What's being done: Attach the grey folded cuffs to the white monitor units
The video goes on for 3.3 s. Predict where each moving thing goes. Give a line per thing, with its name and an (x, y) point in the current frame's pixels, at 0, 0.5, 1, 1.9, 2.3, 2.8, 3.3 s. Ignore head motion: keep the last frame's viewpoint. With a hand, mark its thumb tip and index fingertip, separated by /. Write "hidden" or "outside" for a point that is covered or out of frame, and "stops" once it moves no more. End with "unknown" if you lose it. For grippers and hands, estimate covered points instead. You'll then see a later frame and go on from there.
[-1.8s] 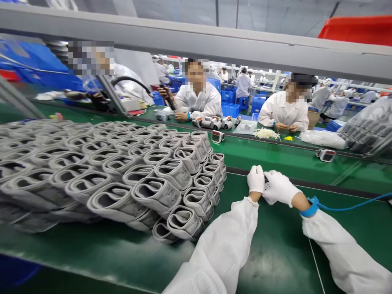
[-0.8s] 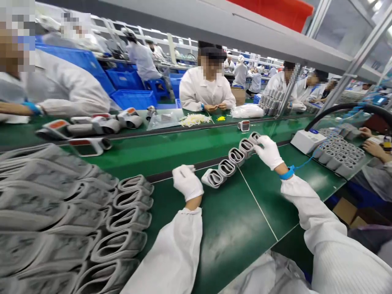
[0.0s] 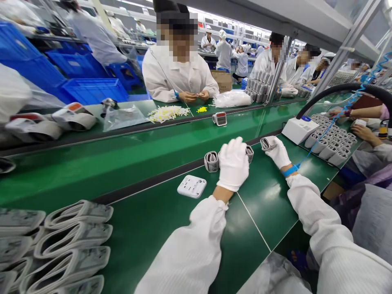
white monitor unit: (192, 186) (195, 196) (197, 200) (187, 206) (188, 209) (193, 210) (206, 210)
grey folded cuff: (267, 144) (245, 167) (215, 184) (210, 194) (212, 202) (214, 207) (218, 208)
left hand: (243, 155)/(242, 143) (191, 209)/(194, 188) (199, 216)/(193, 206) (171, 206)/(175, 188) (184, 217)/(180, 195) (192, 218)/(187, 195) (218, 222)/(205, 190)
right hand: (274, 136)/(269, 140) (246, 177)/(242, 158) (221, 192)/(207, 172) (210, 210)/(213, 182) (207, 223)/(205, 186) (208, 227)/(207, 184) (211, 228)/(206, 185)

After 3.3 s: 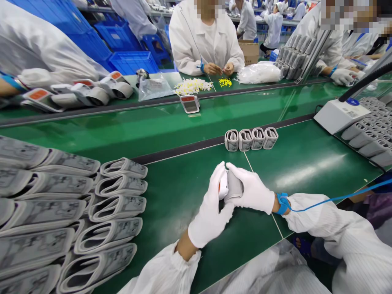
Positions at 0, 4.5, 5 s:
white monitor unit: (223, 185) (137, 89) (137, 89)
grey folded cuff: (234, 186) (140, 101) (140, 101)

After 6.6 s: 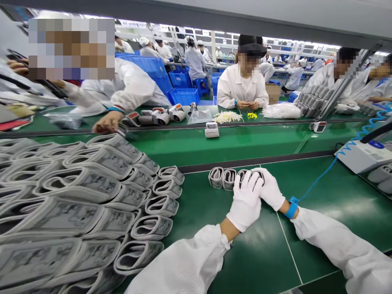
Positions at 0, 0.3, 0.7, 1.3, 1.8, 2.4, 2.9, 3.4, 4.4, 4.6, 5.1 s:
grey folded cuff: (216, 177) (221, 173) (226, 173) stops
grey folded cuff: (229, 179) (233, 176) (238, 174) (241, 171) (241, 170) (243, 171) (240, 174) (240, 175) (245, 173) (239, 169) (238, 171)
grey folded cuff: (243, 177) (246, 174) (252, 170) (254, 168) (255, 168) (257, 169) (254, 172) (253, 174) (262, 167) (260, 167) (260, 165)
grey folded cuff: (258, 176) (262, 173) (264, 166) (265, 164) (265, 164) (267, 165) (266, 166) (273, 164) (286, 158) (294, 164) (294, 164)
left hand: (258, 196)/(264, 180) (257, 193)/(263, 178) (258, 194)/(265, 182) (252, 189)/(256, 173) (253, 189)/(257, 174) (253, 189)/(257, 173) (249, 186)/(256, 172) (250, 185)/(251, 173) (250, 187)/(254, 173) (247, 185)/(249, 172) (234, 181)/(231, 167)
right hand: (255, 183)/(254, 172) (259, 179)/(262, 166) (265, 171)/(265, 168) (268, 168)/(267, 165) (266, 170)/(266, 163) (270, 166)/(272, 165) (267, 168)/(270, 168) (282, 158)/(280, 163) (271, 165)/(270, 169) (271, 168)/(268, 166) (270, 176)/(265, 165)

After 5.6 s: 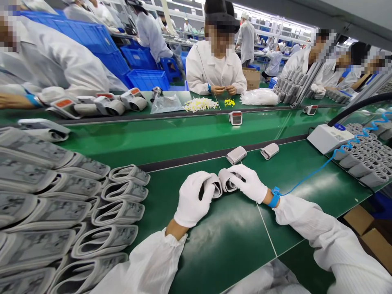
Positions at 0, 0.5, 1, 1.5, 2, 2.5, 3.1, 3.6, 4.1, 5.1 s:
grey folded cuff: (211, 186) (219, 191) (210, 184) (217, 195) (214, 188) (186, 180) (186, 173) (186, 168) (183, 166) (183, 167)
grey folded cuff: (228, 180) (234, 180) (228, 184) (233, 181) (227, 180) (227, 182) (205, 171) (209, 163) (206, 162) (203, 164)
left hand: (211, 185)/(212, 177) (220, 194)/(222, 178) (207, 188)/(208, 177) (218, 204)/(218, 175) (224, 192)/(218, 179) (199, 177)/(185, 170) (189, 177)/(176, 158) (184, 175)/(184, 162) (194, 177)/(192, 165) (181, 175)/(170, 164)
right hand: (231, 177)/(226, 173) (236, 175)/(230, 179) (233, 175)/(229, 179) (234, 175)/(232, 179) (228, 188)/(224, 182) (232, 175)/(239, 179) (210, 176)/(202, 173) (216, 168)/(208, 158) (218, 166)/(211, 168) (240, 163)/(236, 153)

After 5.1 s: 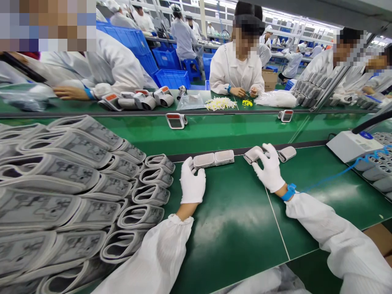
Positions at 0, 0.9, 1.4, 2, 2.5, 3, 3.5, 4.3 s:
grey folded cuff: (252, 155) (243, 156) (244, 160) stops
grey folded cuff: (287, 154) (287, 154) (286, 154) (265, 161) (264, 162) (261, 162) (260, 156) (264, 160)
right hand: (256, 163)/(253, 152) (247, 163)/(248, 150) (289, 152)/(297, 142) (270, 168)/(270, 155) (270, 169)/(269, 152) (250, 173)/(248, 155) (248, 165)/(245, 153) (270, 167)/(268, 147)

